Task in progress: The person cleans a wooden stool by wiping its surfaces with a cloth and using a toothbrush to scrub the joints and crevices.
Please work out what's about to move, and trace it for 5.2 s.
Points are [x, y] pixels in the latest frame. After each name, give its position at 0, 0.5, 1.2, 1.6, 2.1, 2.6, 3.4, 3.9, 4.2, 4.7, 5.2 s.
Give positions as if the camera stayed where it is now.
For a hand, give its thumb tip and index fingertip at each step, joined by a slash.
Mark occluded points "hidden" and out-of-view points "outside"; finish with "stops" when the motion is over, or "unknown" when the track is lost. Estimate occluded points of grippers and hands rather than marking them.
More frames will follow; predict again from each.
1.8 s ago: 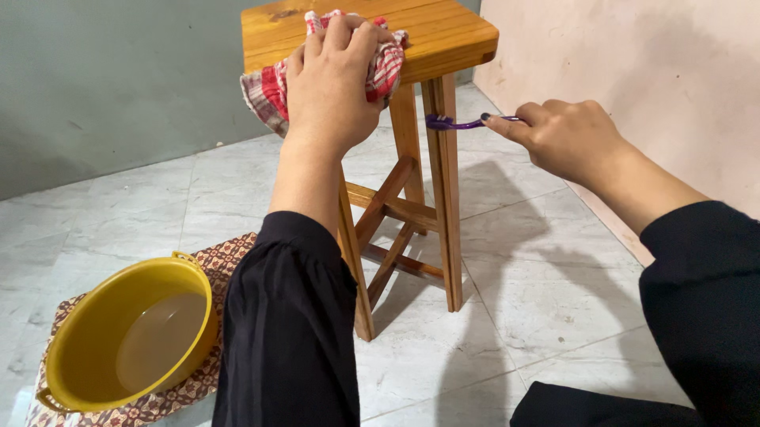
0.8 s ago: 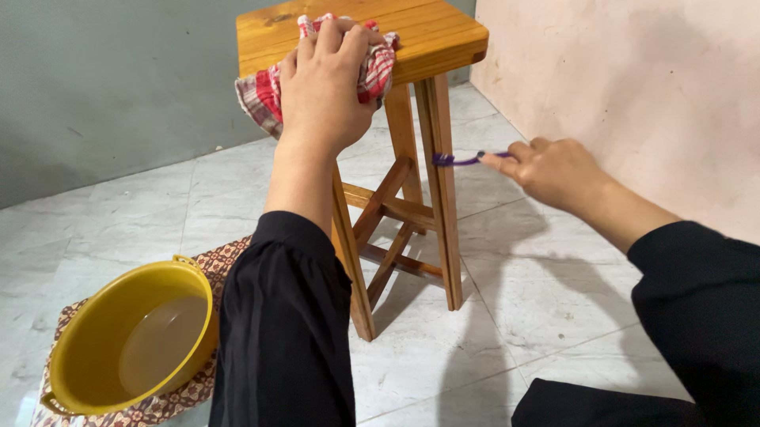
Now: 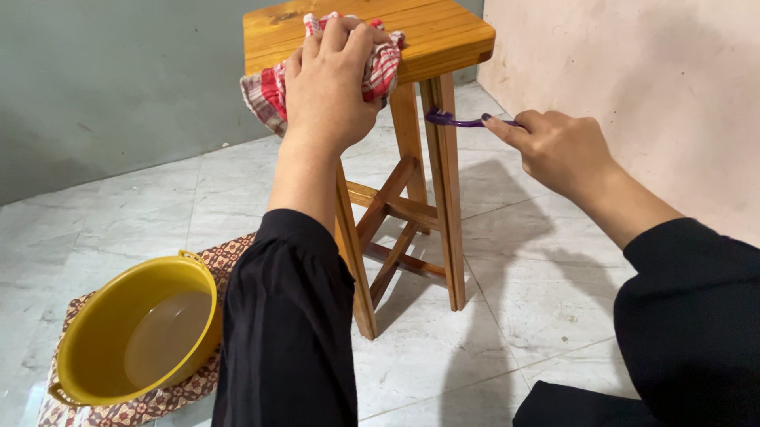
purple toothbrush: [479, 122] [469, 114] [467, 147] [472, 109] [473, 112] [475, 113] [463, 86] [459, 97] [464, 144] [475, 140] [458, 135]
right hand: [522, 130]/[490, 123] [511, 122]/[482, 115] [503, 147]/[476, 143] [511, 106]/[482, 107] [512, 110]/[485, 112] [517, 110]/[488, 111] [498, 85]/[470, 88] [504, 90]/[473, 96] [506, 138]/[473, 139] [520, 139]/[488, 137] [494, 172]/[473, 140]

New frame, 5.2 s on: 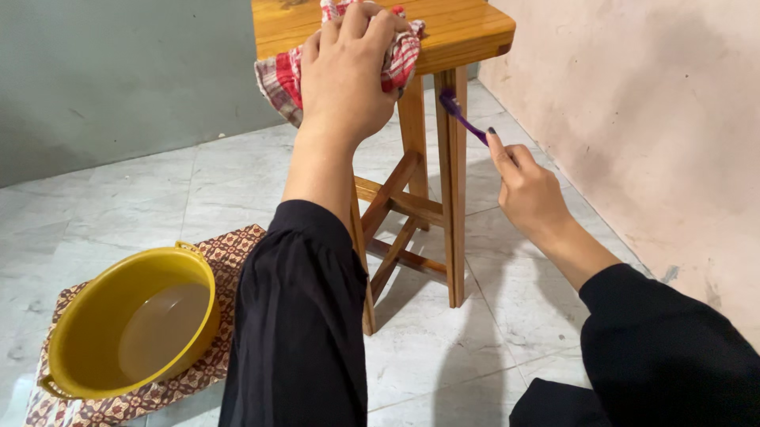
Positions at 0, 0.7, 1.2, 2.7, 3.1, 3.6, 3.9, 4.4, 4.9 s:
red and white checkered cloth: [338, 59] [336, 57] [372, 153] [435, 179] [433, 105] [431, 139] [435, 176] [430, 92] [435, 198]
purple toothbrush: [473, 128] [483, 139] [496, 145] [530, 140] [524, 140] [527, 141] [522, 139] [538, 131] [531, 144]
left hand: [390, 84]/[401, 27] [337, 98]/[350, 47] [392, 173]/[367, 143] [448, 185]/[428, 175] [452, 109]/[422, 93] [448, 143]/[418, 127] [452, 174]/[431, 172] [442, 85]/[403, 72] [448, 201]/[425, 192]
right hand: [508, 167]/[489, 134] [530, 166]/[504, 141] [535, 181]/[513, 153] [563, 180]/[550, 147] [559, 179]/[545, 147] [561, 176]/[549, 146] [554, 175]/[542, 145] [566, 167]/[559, 138] [565, 177]/[553, 149]

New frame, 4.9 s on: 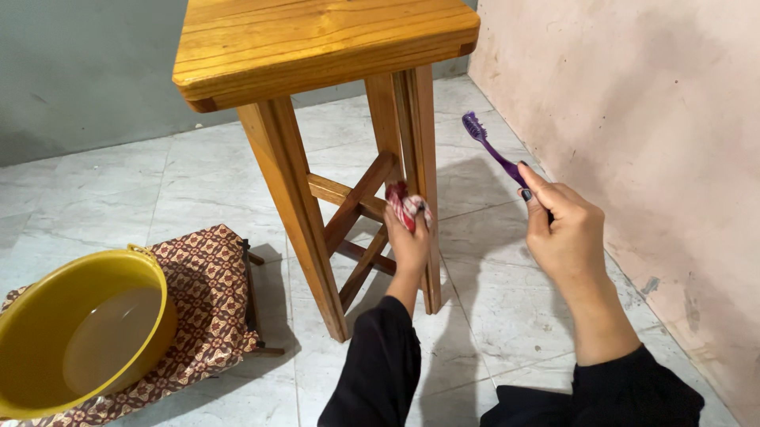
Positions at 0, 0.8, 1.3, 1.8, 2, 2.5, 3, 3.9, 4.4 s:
red and white checkered cloth: [407, 206] [393, 111] [406, 188] [388, 93] [384, 89] [386, 93] [399, 157] [333, 200] [280, 229]
purple toothbrush: [499, 158] [487, 160] [483, 159] [489, 157] [490, 156] [496, 157] [489, 161] [416, 161] [311, 155]
left hand: [420, 211]/[396, 200] [411, 119]/[396, 102] [422, 194]/[398, 182] [405, 70]/[384, 59] [401, 71]/[373, 56] [403, 70]/[390, 72] [411, 160]/[394, 151] [339, 206]/[316, 183] [258, 210]/[264, 205]
right hand: [534, 195]/[521, 164] [524, 194]/[512, 166] [520, 197]/[507, 167] [523, 192]/[512, 162] [526, 191]/[515, 163] [530, 191]/[521, 163] [525, 194]/[513, 167] [449, 192]/[434, 163] [342, 203]/[328, 168]

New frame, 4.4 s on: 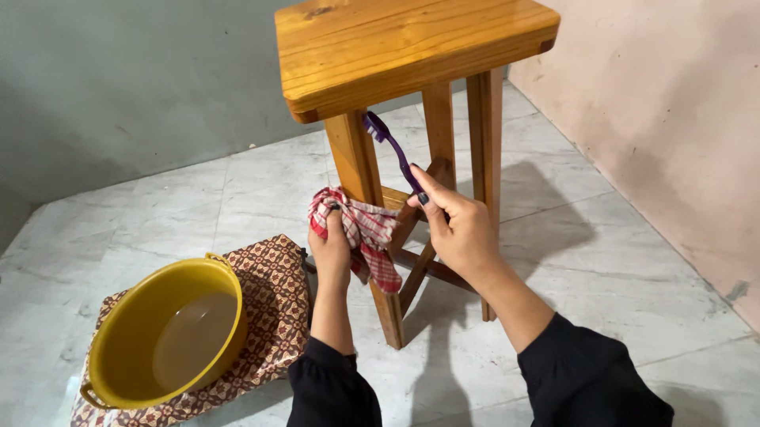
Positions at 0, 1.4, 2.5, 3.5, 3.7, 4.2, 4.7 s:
red and white checkered cloth: [354, 230] [367, 242] [366, 220] [366, 227] [367, 226] [366, 223] [353, 243]
purple toothbrush: [399, 155] [377, 184] [391, 151] [378, 166] [390, 152] [382, 148] [376, 158]
left hand: [336, 212]/[339, 208] [364, 220]/[354, 206] [370, 214]/[337, 188] [369, 220]/[336, 192] [371, 221]/[338, 192] [369, 219]/[336, 192] [341, 228]/[322, 204]
right hand: [427, 200]/[415, 167] [412, 215]/[389, 191] [440, 175]/[391, 157] [414, 178]/[388, 164] [415, 167]/[380, 152] [413, 167]/[381, 149] [422, 179]/[392, 163]

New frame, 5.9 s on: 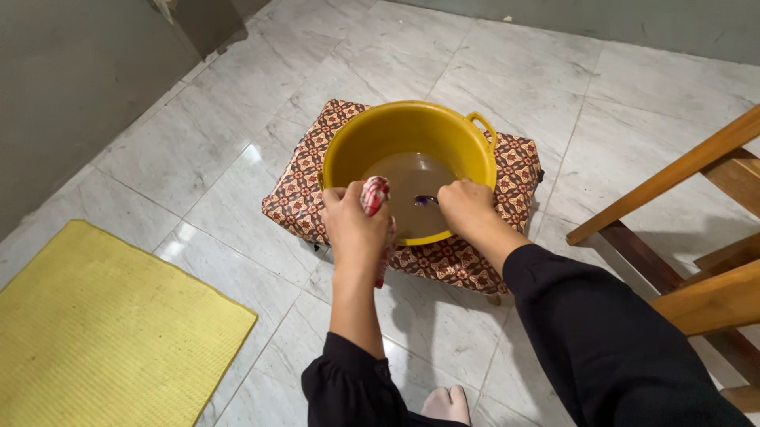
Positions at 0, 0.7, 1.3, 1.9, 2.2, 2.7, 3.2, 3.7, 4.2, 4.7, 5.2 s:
red and white checkered cloth: [379, 211] [373, 227] [455, 222] outside outside outside outside outside outside outside outside
purple toothbrush: [433, 200] [429, 196] [529, 196] outside outside outside outside hidden outside outside outside
left hand: [382, 203]/[368, 184] [374, 221]/[367, 202] [462, 214]/[435, 176] outside outside outside outside outside outside outside outside
right hand: [454, 209]/[452, 207] [458, 213]/[445, 204] [580, 230]/[547, 209] outside outside outside outside unknown

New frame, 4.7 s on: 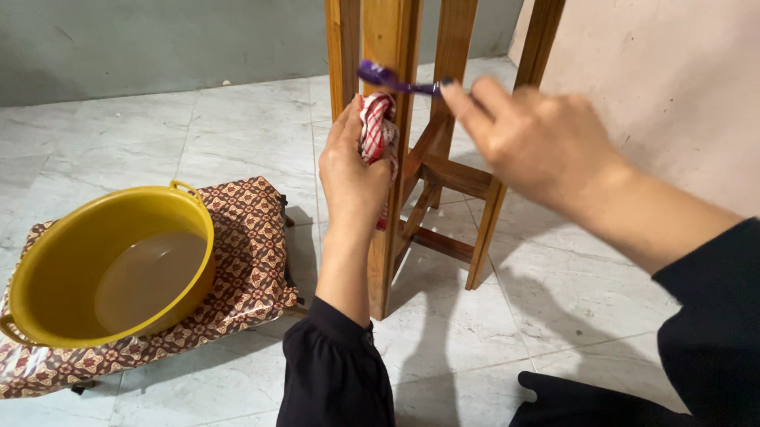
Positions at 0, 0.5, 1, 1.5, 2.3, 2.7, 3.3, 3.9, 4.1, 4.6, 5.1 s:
purple toothbrush: [425, 89] [420, 105] [443, 73] [423, 89] [427, 9] [428, 54] [448, 15] [448, 22] [438, 83] [449, 45] [448, 32]
left hand: [378, 149]/[362, 96] [375, 154]/[363, 102] [379, 151]/[358, 102] [375, 159]/[338, 100] [375, 158]/[334, 102] [375, 158]/[336, 102] stops
right hand: [483, 104]/[455, 83] [482, 118]/[448, 95] [504, 85]/[472, 63] [476, 101]/[447, 74] [494, 37]/[460, 4] [487, 67]/[457, 39] [520, 40]/[484, 12] [523, 55]/[484, 26] [500, 94]/[467, 74] [514, 65]/[480, 41] [519, 59]/[482, 31]

